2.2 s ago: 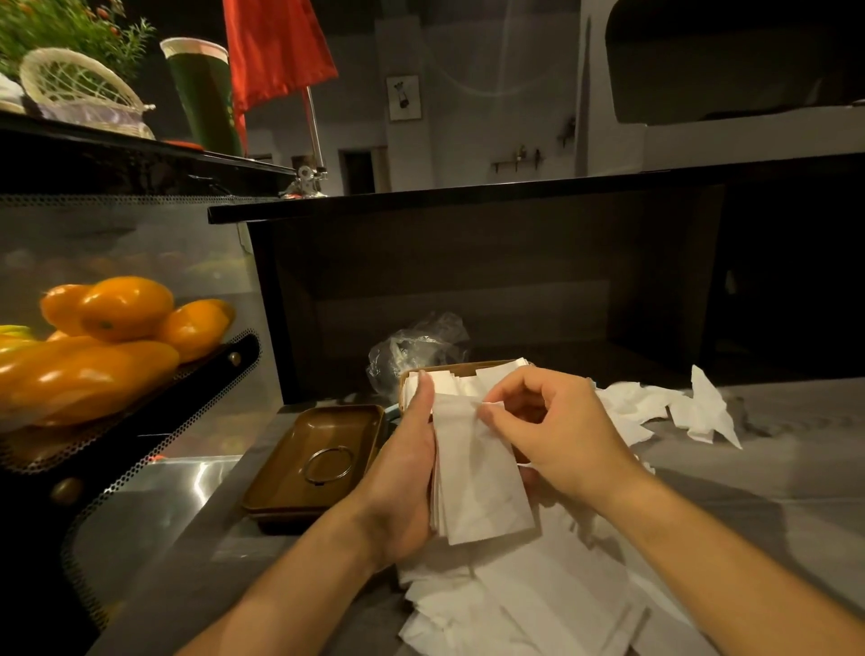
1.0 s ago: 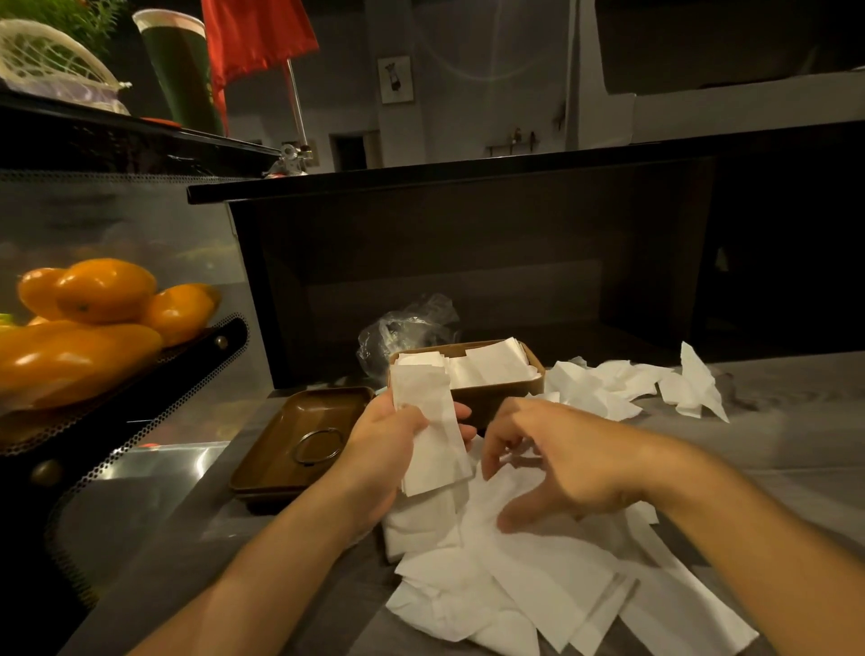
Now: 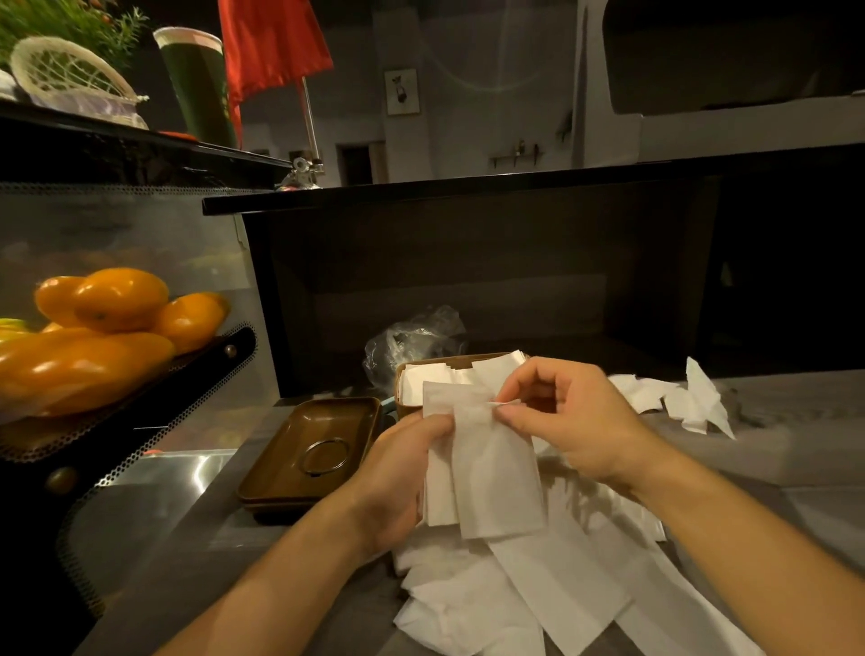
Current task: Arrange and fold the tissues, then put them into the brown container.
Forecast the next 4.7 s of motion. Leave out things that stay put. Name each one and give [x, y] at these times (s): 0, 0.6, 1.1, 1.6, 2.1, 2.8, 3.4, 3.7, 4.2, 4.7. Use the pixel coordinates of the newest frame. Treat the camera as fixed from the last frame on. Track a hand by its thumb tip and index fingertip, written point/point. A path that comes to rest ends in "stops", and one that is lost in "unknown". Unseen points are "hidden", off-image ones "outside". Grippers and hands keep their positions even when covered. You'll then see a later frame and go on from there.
stack of folded white tissues: [443, 453] [466, 463] [484, 407] [486, 439] [499, 423] [507, 331] [468, 363] [466, 378] [464, 386] [480, 379]
flat white tissue: [497, 471] [477, 477] hidden hidden hidden hidden hidden hidden hidden hidden
left hand: [455, 406]/[479, 399] [481, 407]/[500, 401] [465, 416]/[459, 374] [505, 457]/[485, 427] [506, 385]/[505, 373] [462, 372]/[469, 384] [434, 370]/[440, 392] [437, 371]/[439, 382] [460, 401]/[458, 378] [449, 338]/[465, 330]
right hand: [488, 408]/[491, 394] [473, 409]/[478, 399] [496, 401]/[498, 372] [490, 444]/[484, 422] [485, 389]/[484, 375] [506, 322]/[513, 315] [468, 356]/[478, 349] [470, 372]/[485, 359] [482, 398]/[467, 379] [509, 356]/[506, 357]

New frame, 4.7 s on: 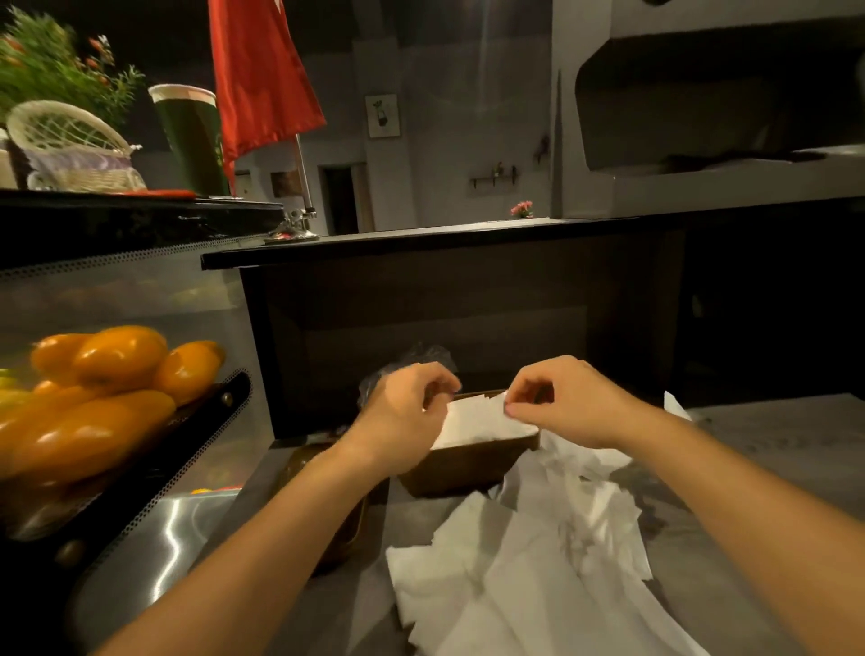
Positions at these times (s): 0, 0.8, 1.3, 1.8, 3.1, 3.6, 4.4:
small bundle of white tissues: hidden [545, 609] [552, 619] [517, 563] [498, 561] [515, 574] [486, 501]
left hand: [444, 389]/[459, 381] [475, 492]/[495, 476] outside/[540, 592] [536, 573]/[536, 567] [477, 519]/[483, 508] [543, 608]/[510, 563] [500, 459]/[500, 442]
right hand: [501, 406]/[499, 407] [497, 534]/[485, 537] [506, 518]/[490, 517] [514, 487]/[501, 504] [529, 578]/[509, 548] [521, 564]/[511, 554] [489, 469]/[472, 445]

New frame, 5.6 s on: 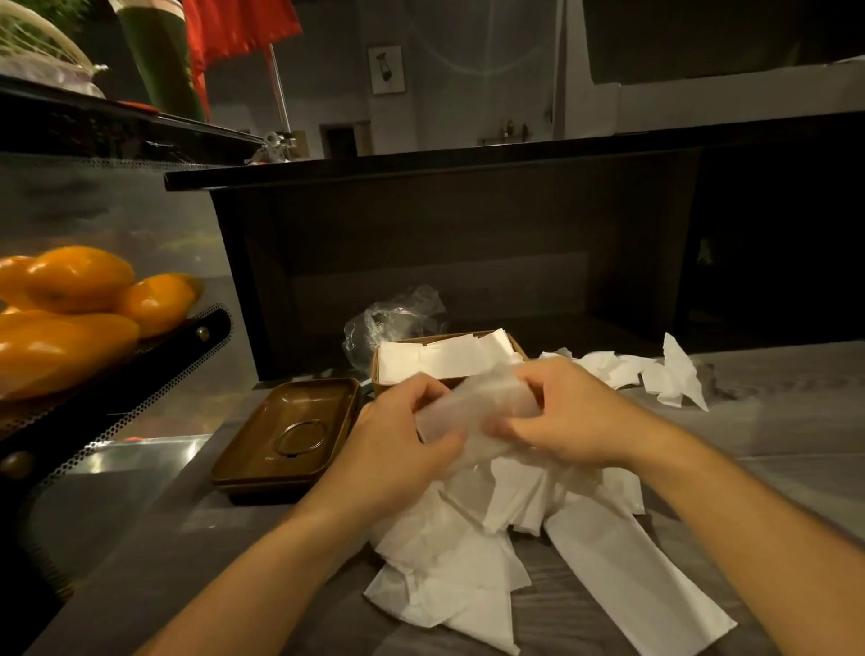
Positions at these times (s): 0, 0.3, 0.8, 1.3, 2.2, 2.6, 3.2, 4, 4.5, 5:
small bundle of white tissues: [476, 410] [481, 423] [453, 445] [449, 436] [404, 414] [418, 424] [461, 464] [472, 428] [472, 424] [484, 390]
left hand: [469, 427]/[463, 404] [475, 439]/[484, 419] [496, 434]/[524, 407] [497, 444]/[515, 418] [435, 397]/[450, 394] [456, 413]/[467, 406] [441, 356]/[494, 388] [489, 468]/[517, 425] [461, 429]/[474, 399] [499, 378]/[488, 387]
right hand: [478, 424]/[469, 402] [484, 431]/[478, 420] [452, 426]/[443, 423] [453, 417]/[440, 403] [501, 503]/[480, 486] [501, 483]/[480, 481] [468, 408]/[465, 409] [479, 425]/[461, 413] [484, 440]/[482, 408] [473, 413]/[473, 373]

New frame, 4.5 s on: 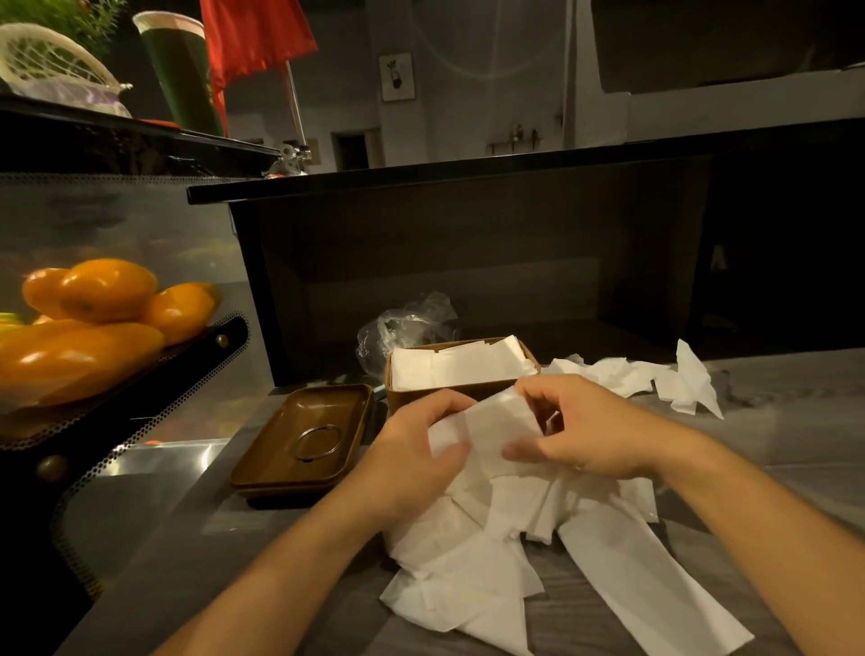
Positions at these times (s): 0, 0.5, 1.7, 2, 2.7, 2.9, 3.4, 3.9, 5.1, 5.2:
small bundle of white tissues: [484, 430] [495, 397] [426, 382] [413, 365] [476, 359] [476, 359] [476, 359] [476, 359] hidden hidden
bunch of creased white tissues: hidden hidden hidden hidden hidden hidden [521, 499] [522, 506] [486, 448] [488, 454]
left hand: [473, 436]/[486, 406] [511, 386]/[499, 394] [423, 367]/[425, 357] [425, 388]/[414, 362] [458, 348]/[472, 345] [487, 423]/[505, 422] [483, 460]/[512, 456] [479, 459]/[509, 458] [516, 438]/[544, 444] [520, 441]/[548, 447]
right hand: [496, 446]/[494, 415] [485, 420]/[485, 380] [434, 364]/[444, 357] [421, 382]/[413, 381] [496, 419]/[481, 414] [543, 520]/[499, 485] [516, 507]/[502, 484] [527, 509]/[502, 497] [494, 386]/[491, 376] [492, 387]/[492, 377]

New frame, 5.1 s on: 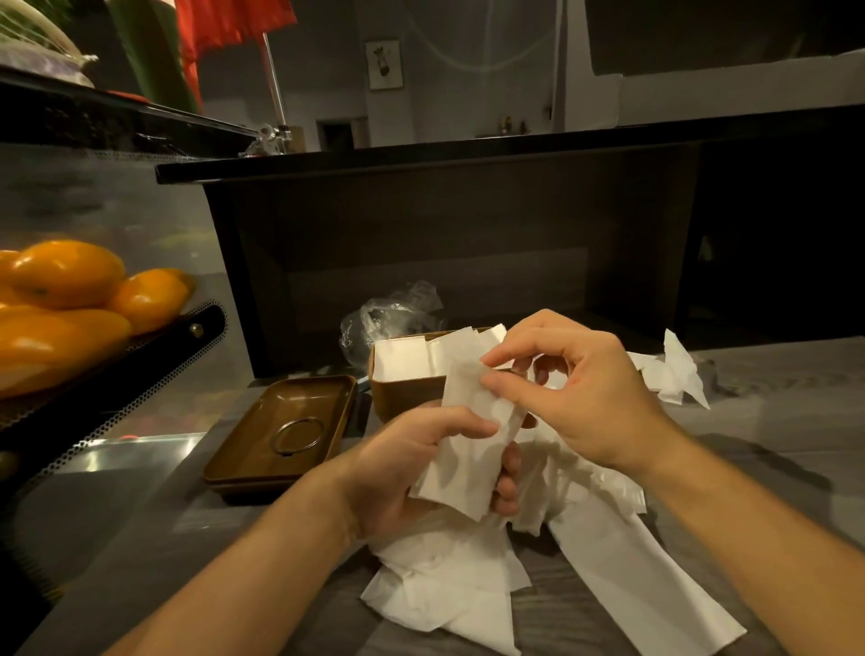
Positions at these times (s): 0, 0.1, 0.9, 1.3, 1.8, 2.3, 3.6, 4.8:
bunch of creased white tissues: [473, 440] [475, 446] [421, 395] [437, 408] [481, 442] [479, 433] [416, 383] [447, 397]
wrinkled white tissue: hidden hidden hidden hidden hidden hidden [514, 467] [516, 432]
left hand: [504, 429]/[533, 435] [509, 432]/[537, 437] [451, 384]/[459, 374] [461, 389]/[470, 388] [436, 343]/[512, 367] [505, 442]/[532, 440] [431, 383]/[430, 368] [495, 427]/[466, 381]
right hand: [481, 376]/[479, 364] [480, 376]/[479, 366] [506, 437]/[498, 431] [498, 479]/[485, 475] [485, 376]/[485, 370] [474, 401]/[467, 352] [553, 441]/[522, 430] [512, 387]/[500, 366]

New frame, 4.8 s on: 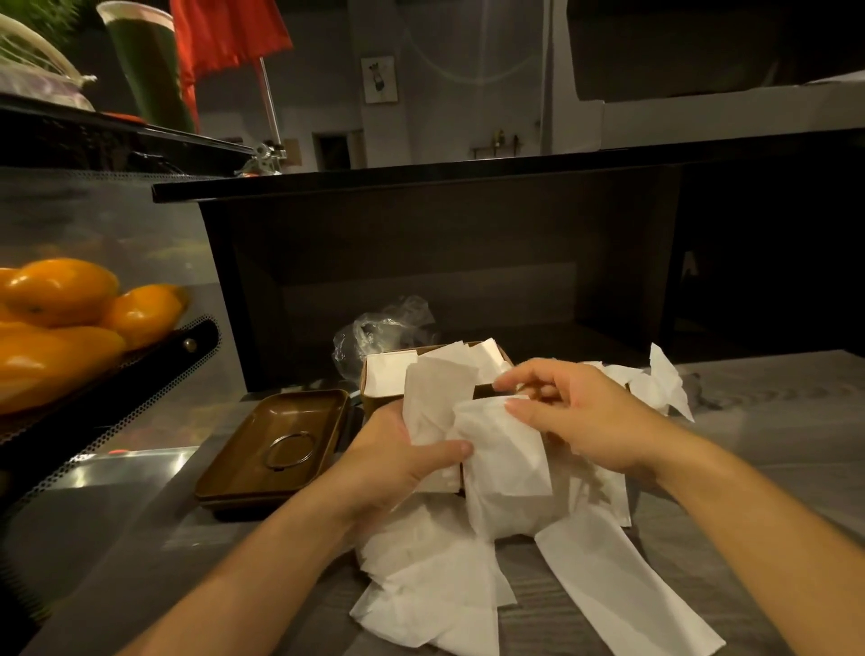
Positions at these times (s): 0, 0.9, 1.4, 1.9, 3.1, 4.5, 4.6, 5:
bunch of creased white tissues: [437, 413] [424, 402] [428, 393] [433, 410] [475, 454] [408, 407] [406, 405] [416, 416]
wrinkled white tissue: [504, 446] [485, 463] [473, 460] [523, 421] [479, 461] hidden hidden hidden
crumpled white tissue: [426, 568] [426, 568] [426, 568] [426, 568] [426, 568] [399, 526] [408, 512] [471, 457]
left hand: [483, 442]/[456, 396] [474, 407]/[442, 382] [456, 381]/[453, 375] [471, 420]/[445, 388] [460, 411]/[495, 408] [406, 424]/[407, 382] [403, 420]/[405, 377] [420, 408]/[421, 394]
right hand: [499, 403]/[488, 382] [497, 392]/[501, 393] [487, 405]/[482, 412] [522, 359]/[522, 386] [467, 386]/[469, 387] [434, 511]/[430, 527] [439, 484]/[442, 513] [482, 406]/[458, 423]

